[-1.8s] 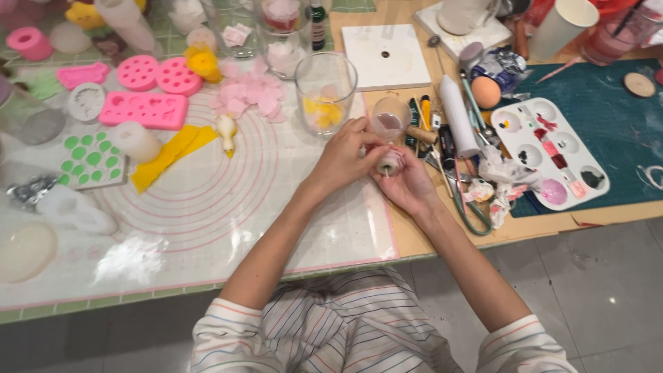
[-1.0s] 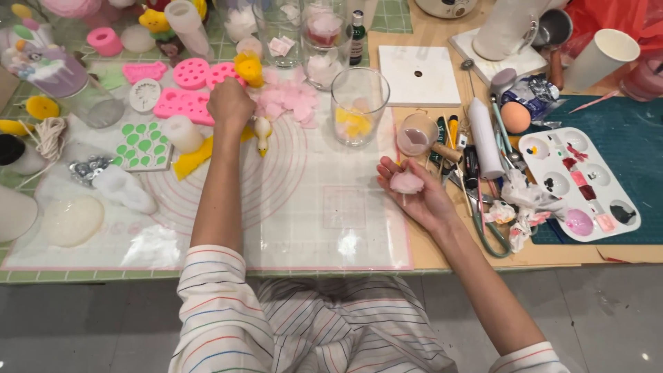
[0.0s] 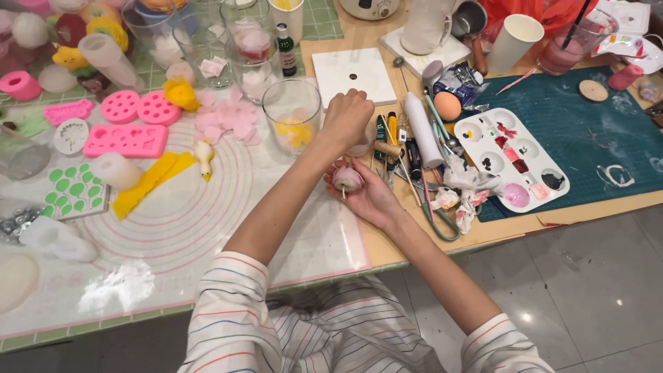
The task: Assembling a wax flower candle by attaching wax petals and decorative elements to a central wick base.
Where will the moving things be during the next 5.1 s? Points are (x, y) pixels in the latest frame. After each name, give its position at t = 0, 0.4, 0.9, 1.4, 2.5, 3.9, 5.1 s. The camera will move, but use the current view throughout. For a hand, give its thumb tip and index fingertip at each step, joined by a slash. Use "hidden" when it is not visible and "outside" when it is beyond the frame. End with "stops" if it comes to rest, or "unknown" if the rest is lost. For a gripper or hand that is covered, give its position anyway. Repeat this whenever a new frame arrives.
thin pink wax petal: (272, 98) (308, 115) (351, 134) (341, 165) hidden hidden hidden
left hand: (357, 133)/(360, 118) (352, 125)/(354, 119) (353, 131)/(352, 128) (339, 166)/(340, 158) (344, 178)/(346, 173) (347, 179)/(352, 173) (343, 163)/(344, 158)

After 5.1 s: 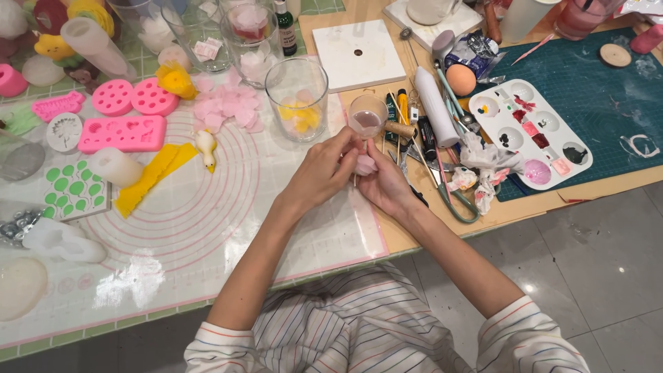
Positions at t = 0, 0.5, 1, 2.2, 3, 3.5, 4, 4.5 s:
thin pink wax petal: hidden hidden hidden hidden hidden hidden (203, 119) (256, 91)
left hand: (355, 150)/(356, 145) (363, 155)/(362, 148) (347, 136)/(355, 132) (349, 153)/(355, 145) (259, 89)/(264, 80) (182, 115)/(183, 112) (205, 125)/(190, 115) (243, 90)/(241, 78)
right hand: (374, 139)/(350, 141) (371, 142)/(357, 140) (372, 136)/(350, 135) (366, 142)/(344, 141) (362, 147)/(339, 147) (361, 148)/(339, 149) (360, 150)/(338, 150) (365, 145)/(341, 149)

